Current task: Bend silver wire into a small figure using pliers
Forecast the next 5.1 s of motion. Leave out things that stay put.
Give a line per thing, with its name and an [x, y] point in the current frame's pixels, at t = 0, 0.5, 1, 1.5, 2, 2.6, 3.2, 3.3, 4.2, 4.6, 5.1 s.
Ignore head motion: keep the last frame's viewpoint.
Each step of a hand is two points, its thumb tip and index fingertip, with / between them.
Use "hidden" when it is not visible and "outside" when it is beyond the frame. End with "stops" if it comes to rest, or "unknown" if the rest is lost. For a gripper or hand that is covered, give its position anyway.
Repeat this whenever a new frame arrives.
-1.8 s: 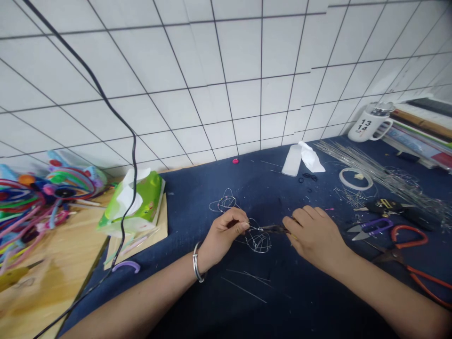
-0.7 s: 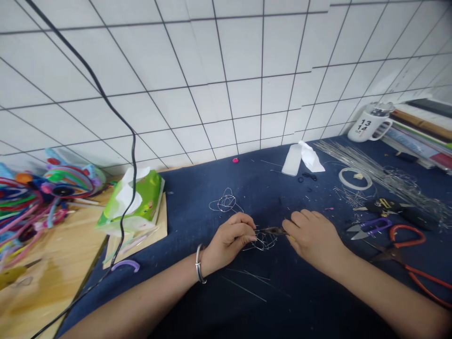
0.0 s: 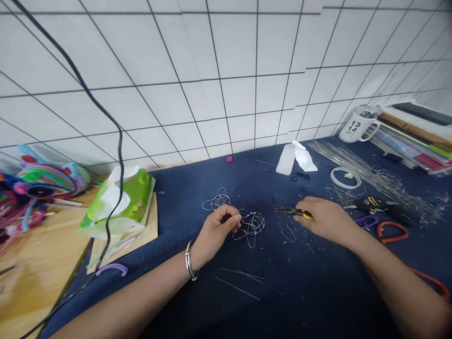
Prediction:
yellow-handled needle-nose pliers: [294, 212] [313, 228] [309, 232] [282, 217] [273, 226] [279, 218] [287, 214] [293, 215] [288, 217] [282, 213] [276, 220]
silver wire figure: [251, 225] [251, 226] [252, 230] [252, 235] [253, 246] [247, 243] stops
short U-shaped wire piece: [289, 234] [289, 234] [289, 233] hidden hidden [265, 220] [266, 215] [266, 215] [266, 215] [259, 213] [255, 224]
left hand: [241, 216]/[239, 219] [243, 218]/[240, 222] [242, 218]/[242, 222] [241, 218]/[243, 222] [249, 227]/[244, 226] [247, 227]/[247, 228] [248, 228]/[248, 228] [247, 228]/[247, 228] [246, 229]/[246, 229] [243, 223]/[245, 227] [245, 222]/[247, 228]
right hand: [300, 216]/[302, 216] [322, 231]/[325, 231] [316, 233]/[321, 235] [295, 219]/[290, 214] [283, 227]/[279, 223] [299, 219]/[292, 218] [296, 217]/[297, 216] [298, 219]/[299, 216] [290, 220]/[302, 224] [287, 216]/[291, 215] [288, 220]/[288, 219]

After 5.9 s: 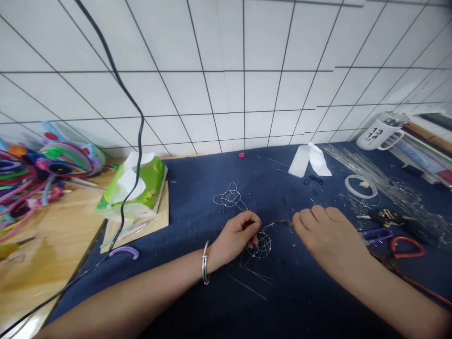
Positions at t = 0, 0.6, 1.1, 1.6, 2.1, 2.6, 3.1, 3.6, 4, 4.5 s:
yellow-handled needle-nose pliers: [288, 223] [278, 223] [274, 220] [271, 221] [269, 220] [264, 222] [263, 221] [265, 227] [269, 227] [274, 215]
silver wire figure: [260, 245] [259, 244] [253, 241] stops
short U-shaped wire piece: [268, 225] [265, 224] [262, 221] [260, 221] [260, 219] [257, 220] [255, 221] [257, 226] [257, 228] [258, 215]
left hand: [260, 224]/[262, 228] [259, 225]/[259, 228] [252, 220]/[254, 224] stops
right hand: [313, 226]/[302, 224] [303, 227]/[300, 231] [297, 222]/[295, 226] [293, 222]/[290, 226] [290, 220]/[289, 223] [284, 220]/[283, 222] [284, 223]/[283, 224] [286, 234]/[286, 235] [297, 232]/[292, 233] [295, 216]/[291, 219]

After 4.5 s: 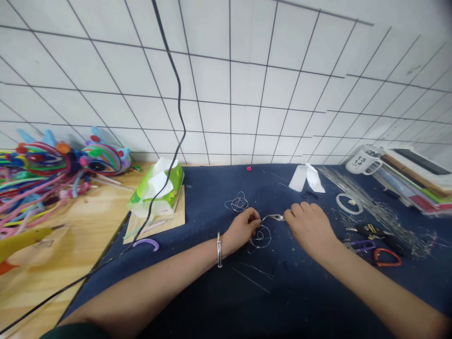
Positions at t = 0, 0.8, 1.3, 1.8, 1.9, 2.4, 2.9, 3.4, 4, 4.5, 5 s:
yellow-handled needle-nose pliers: [279, 218] [280, 225] [277, 226] [275, 228] [275, 228] [273, 229] [272, 232] [274, 232] [272, 234] stops
silver wire figure: [261, 237] [261, 233] [261, 237] [261, 238] [261, 239] [261, 241] [260, 245] [260, 243] [260, 248] stops
left hand: [261, 222]/[261, 223] [259, 217]/[261, 219] [261, 221]/[264, 223] [261, 221]/[264, 223] [261, 221]/[264, 223] [261, 221]/[264, 223] [262, 224]/[266, 225] [261, 223]/[266, 225] [263, 226]/[268, 228] stops
right hand: [296, 219]/[293, 221] [290, 226]/[286, 222] [287, 228]/[282, 223] [286, 228]/[280, 222] [287, 228]/[281, 222] [288, 228]/[279, 222] [284, 230]/[279, 225] [284, 231]/[281, 227] [284, 231]/[280, 228] [282, 233]/[284, 234] [281, 236]/[285, 237]

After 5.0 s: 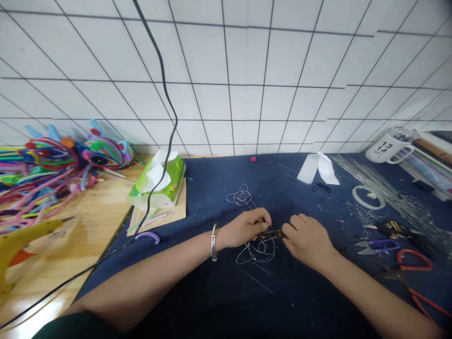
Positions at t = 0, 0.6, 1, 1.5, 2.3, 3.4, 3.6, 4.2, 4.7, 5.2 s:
silver wire figure: [261, 250] [268, 240] [268, 238] [266, 240] [263, 240] [263, 241] [262, 243] [262, 245] [267, 243] [267, 241]
right hand: [286, 234]/[291, 236] [287, 231]/[292, 235] [288, 232]/[291, 234] [284, 234]/[288, 236] [295, 227]/[293, 226] [297, 227]/[290, 223] [299, 225]/[291, 221] [297, 226]/[290, 224] [294, 231]/[295, 232] [296, 231]/[295, 232]

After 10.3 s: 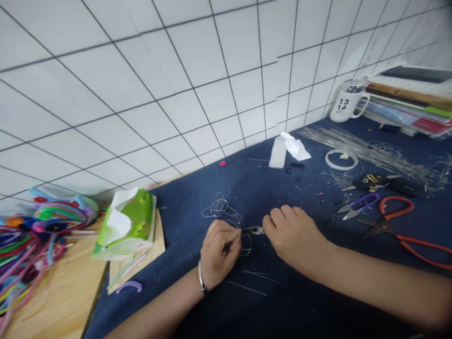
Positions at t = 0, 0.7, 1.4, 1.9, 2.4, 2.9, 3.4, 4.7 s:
silver wire figure: [244, 242] [239, 226] [239, 240] [243, 236] [240, 238] [235, 245] [236, 245] [236, 262]
left hand: [237, 237]/[241, 235] [235, 235]/[238, 236] [234, 232]/[235, 233] [239, 234]/[241, 235] [237, 234]/[240, 237] [236, 231]/[237, 237] [238, 234]/[238, 238] [243, 246]/[242, 250]
right hand: [278, 227]/[272, 226] [276, 228]/[271, 226] [273, 227]/[268, 221] [276, 222]/[268, 218] [276, 221]/[269, 219] [269, 228]/[268, 226] [269, 225]/[268, 225] [266, 239]/[267, 235]

